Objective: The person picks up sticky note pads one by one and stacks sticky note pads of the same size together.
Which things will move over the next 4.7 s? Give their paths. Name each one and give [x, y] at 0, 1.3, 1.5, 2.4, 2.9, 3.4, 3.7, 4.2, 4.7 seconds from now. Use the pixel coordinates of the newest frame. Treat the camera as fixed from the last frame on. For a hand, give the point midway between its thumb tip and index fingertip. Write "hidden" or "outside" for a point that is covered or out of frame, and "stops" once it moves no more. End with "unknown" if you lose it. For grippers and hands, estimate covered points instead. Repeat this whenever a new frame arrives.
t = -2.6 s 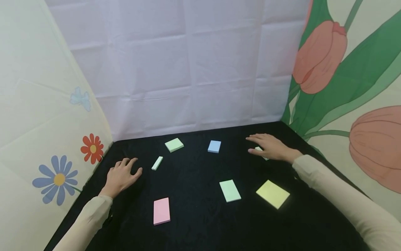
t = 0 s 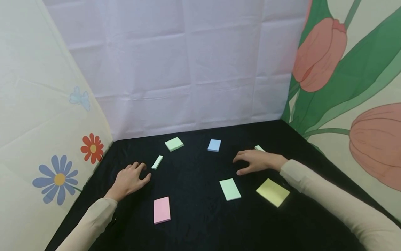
left hand: [155, 172] [161, 176] [163, 179] [168, 186] [171, 189] [174, 191] [175, 194] [176, 201] [177, 208]
right hand: [244, 168] [237, 184] [237, 185] [237, 189] stops

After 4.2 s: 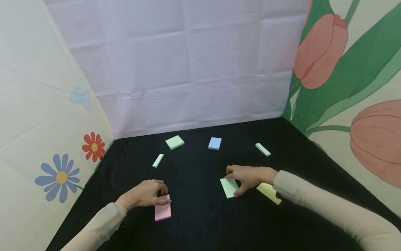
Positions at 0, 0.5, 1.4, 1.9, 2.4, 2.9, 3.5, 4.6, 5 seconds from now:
pink rectangular sticky note pad: [163, 208] [163, 208] [163, 207] [163, 207] [167, 202] [170, 196] [177, 190] [186, 178] [186, 175]
left hand: [177, 198] [178, 206] [177, 208] [177, 208] [180, 203] [182, 196] [189, 189] [198, 177] [199, 175]

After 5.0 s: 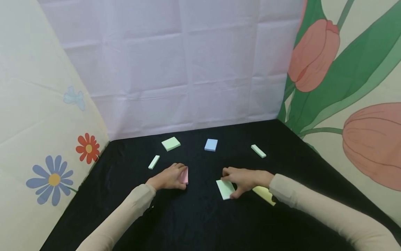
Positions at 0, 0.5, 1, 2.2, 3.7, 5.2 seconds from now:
left hand: [195, 176] [195, 176] [195, 175] [186, 176] stops

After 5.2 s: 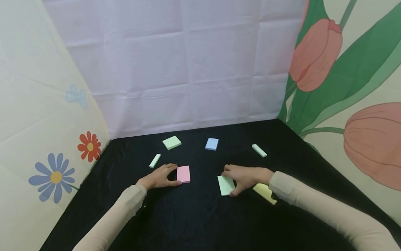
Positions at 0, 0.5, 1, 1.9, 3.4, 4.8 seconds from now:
mint green rectangular sticky note pad: [227, 185] [224, 184] [222, 183] [217, 179] [195, 174] [185, 172]
right hand: [234, 187] [231, 184] [229, 183] [224, 179] [201, 176] [193, 174]

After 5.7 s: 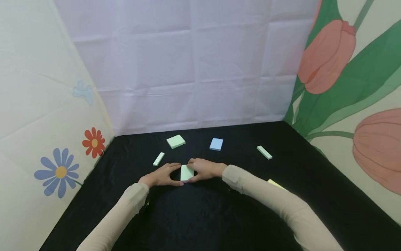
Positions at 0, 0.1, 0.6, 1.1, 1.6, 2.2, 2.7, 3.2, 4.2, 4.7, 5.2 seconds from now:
right hand: [195, 175] [195, 175] [195, 175] [195, 176] [195, 176] [195, 175] [196, 175] [196, 174] [197, 170] [198, 170] [199, 164]

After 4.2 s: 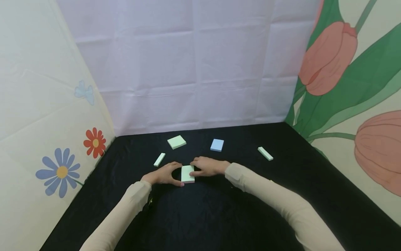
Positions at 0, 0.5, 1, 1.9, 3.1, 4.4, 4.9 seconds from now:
right hand: [198, 171] [198, 170] [200, 165] [207, 157] [223, 148] [227, 145] [225, 145]

